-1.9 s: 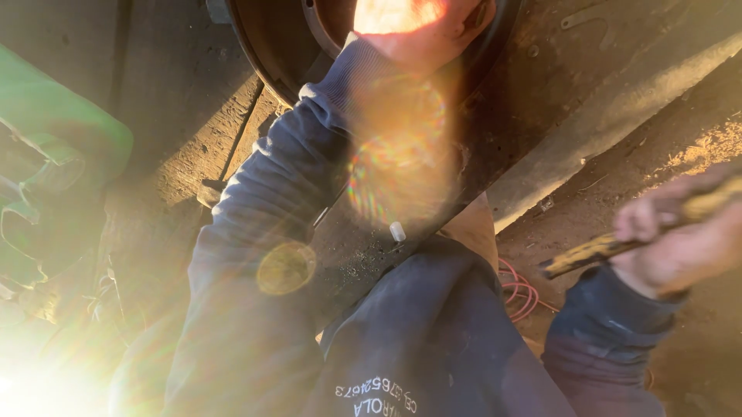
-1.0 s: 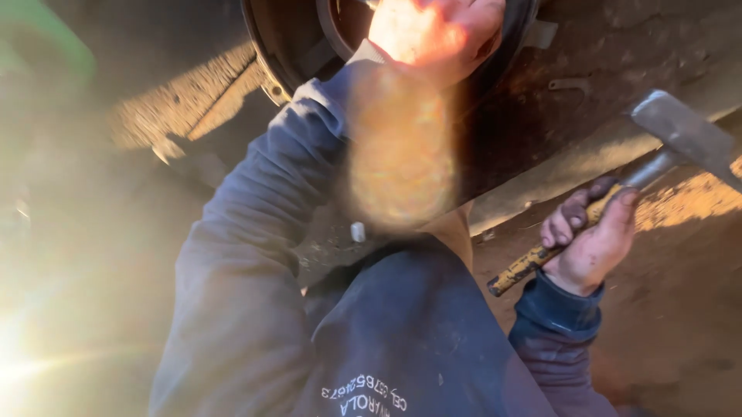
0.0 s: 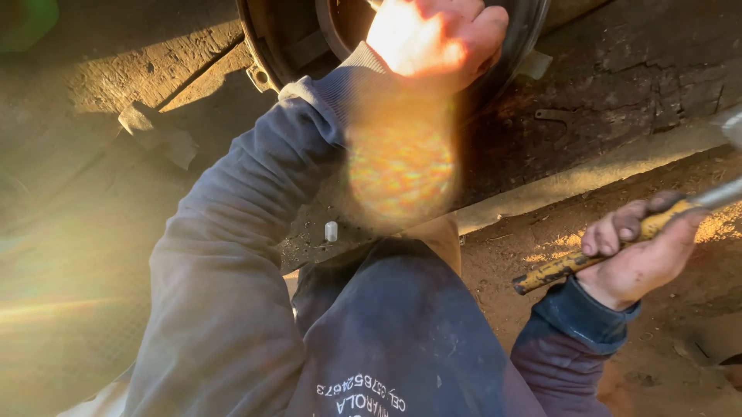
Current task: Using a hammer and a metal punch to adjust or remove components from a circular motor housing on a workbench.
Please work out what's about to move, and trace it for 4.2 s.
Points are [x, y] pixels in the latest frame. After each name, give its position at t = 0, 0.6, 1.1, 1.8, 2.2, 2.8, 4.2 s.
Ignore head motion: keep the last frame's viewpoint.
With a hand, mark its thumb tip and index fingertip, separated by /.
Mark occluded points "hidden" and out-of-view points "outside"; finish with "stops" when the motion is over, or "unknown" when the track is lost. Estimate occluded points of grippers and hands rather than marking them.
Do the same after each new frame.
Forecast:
hammer with worn yellow handle: [678, 211] [510, 174] [607, 205] [556, 182] [720, 199] [733, 175] outside
slim metal punch: [377, 5] [356, 6] [358, 3] [360, 0] [399, 22] hidden hidden
left hand: [482, 33]/[484, 28] [477, 39]/[470, 40] [483, 24]/[482, 20] [474, 36]/[473, 23] [524, 29]/[510, 35] [518, 18]/[502, 19] [507, 4]/[496, 4]
right hand: [706, 232]/[652, 212] [533, 194]/[519, 178] [616, 219]/[577, 209] [568, 193]/[536, 189] [737, 207]/[691, 197] [728, 182]/[697, 189] outside

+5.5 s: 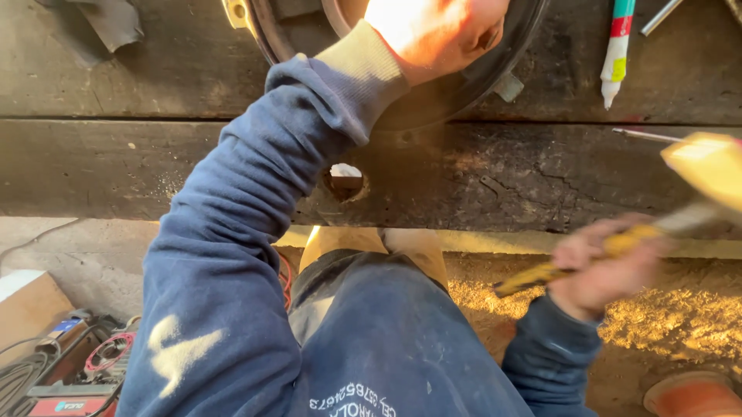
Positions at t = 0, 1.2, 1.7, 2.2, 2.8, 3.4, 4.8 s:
hammer with worn yellow handle: [643, 234] [627, 143] [545, 187] [524, 205] [607, 273] [540, 231] [508, 185]
round dark metal motor housing: [398, 17] outside outside outside stops
left hand: [490, 22]/[482, 19] [448, 63]/[429, 54] [457, 39]/[430, 30] [432, 29]/[418, 24] [434, 22]/[421, 15] [431, 9]/[427, 5] [416, 4]/outside
right hand: [679, 248]/[629, 232] [615, 151]/[597, 156] [537, 189]/[526, 190] [516, 208]/[504, 208] [621, 276]/[606, 255] [556, 241]/[523, 227] [519, 192]/[486, 192]

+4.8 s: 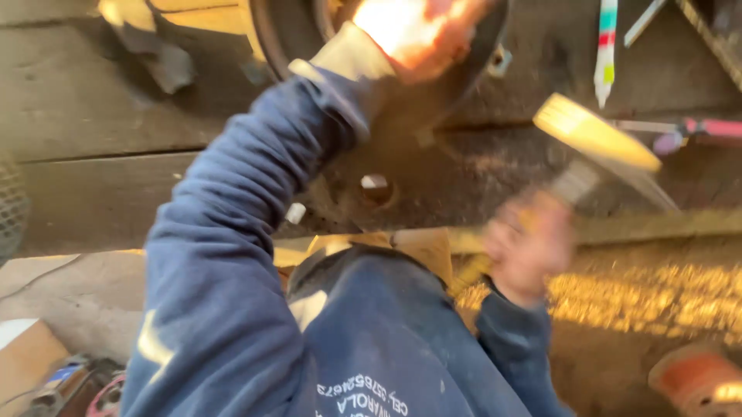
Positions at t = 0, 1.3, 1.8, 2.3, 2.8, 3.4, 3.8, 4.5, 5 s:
hammer with worn yellow handle: [554, 199] [543, 225] [487, 203] [477, 209] [447, 233] [429, 215] [432, 215] [392, 200] [422, 223]
slim metal punch: hidden [387, 34] [350, 18] hidden hidden outside outside outside outside
round dark metal motor housing: [377, 23] [378, 47] [353, 42] outside stops
left hand: [460, 40]/[476, 15] [453, 115]/[442, 103] [412, 94]/[422, 83] [427, 73]/[428, 67] [429, 40]/[435, 41] [403, 41]/[420, 30] [409, 49]/[422, 39] [382, 26]/[406, 4] [387, 24]/[394, 16]
right hand: [566, 206]/[532, 208] [537, 228]/[527, 233] [489, 203]/[477, 208] [482, 209]/[467, 211] [450, 235]/[435, 232] [426, 215]/[417, 209] [428, 219]/[419, 212] [400, 219]/[384, 201] [435, 235]/[413, 223]

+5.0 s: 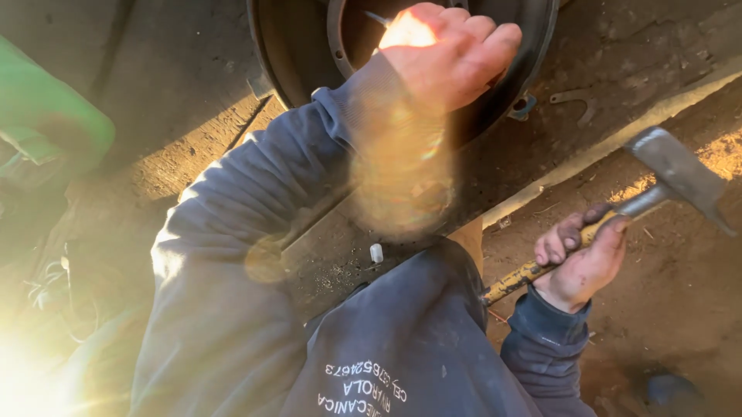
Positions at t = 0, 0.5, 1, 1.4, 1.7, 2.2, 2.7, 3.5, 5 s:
hammer with worn yellow handle: [610, 218] [657, 230] [553, 199] [638, 204] [647, 192] [654, 174] [650, 169] [604, 181] [610, 180]
slim metal punch: [387, 23] [386, 30] [375, 29] [384, 25] hidden hidden hidden [366, 40] [322, 41]
left hand: [490, 55]/[497, 47] [484, 61]/[491, 47] [484, 55]/[492, 30] [476, 44]/[475, 33] [487, 25]/[468, 36] [477, 12]/[468, 23] [477, 25]/[462, 32] [468, 51]/[461, 45] [454, 39]/[445, 37]
right hand: [636, 228]/[597, 221] [683, 240]/[636, 231] [564, 207]/[536, 200] [647, 206]/[621, 207] [648, 192]/[626, 193] [655, 174]/[635, 178] [652, 167]/[629, 175] [625, 180]/[591, 177] [626, 174]/[586, 185]

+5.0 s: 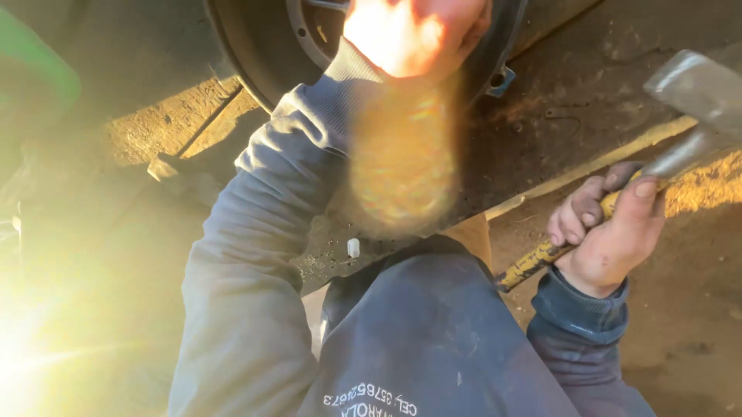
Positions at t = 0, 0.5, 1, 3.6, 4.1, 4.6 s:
hammer with worn yellow handle: [635, 188] [617, 175] [718, 216] outside outside [722, 54]
slim metal punch: [343, 8] hidden hidden hidden hidden outside
right hand: [656, 182]/[607, 191] [625, 175]/[590, 180] outside/[737, 196] outside outside outside/[681, 73]

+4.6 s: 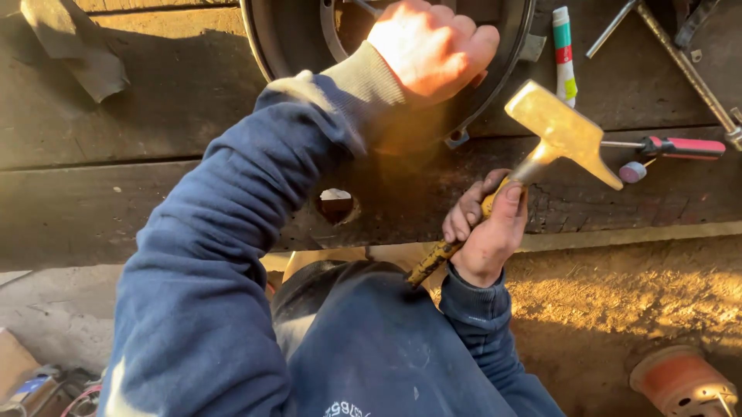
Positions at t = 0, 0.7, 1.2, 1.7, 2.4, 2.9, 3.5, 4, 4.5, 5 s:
hammer with worn yellow handle: [510, 185] [479, 178] [542, 190] [515, 198] [474, 169] [600, 139] [615, 91] outside [607, 127] [595, 123]
slim metal punch: [377, 13] [366, 15] [362, 20] hidden hidden hidden hidden hidden hidden hidden
left hand: [477, 62]/[466, 49] [463, 56]/[458, 48] [456, 60]/[452, 43] [439, 39]/[440, 35] [447, 44]/[441, 38] [475, 15]/[463, 6] [478, 1]/outside [481, 8]/outside outside outside
right hand: [520, 189]/[490, 187] [490, 177]/[463, 180] [577, 211]/[543, 186] [522, 198]/[497, 199] [522, 196]/[492, 182] [611, 138]/[579, 145] [621, 91]/[596, 107] outside/[678, 113] [628, 121]/[590, 137] [608, 115]/[578, 131]

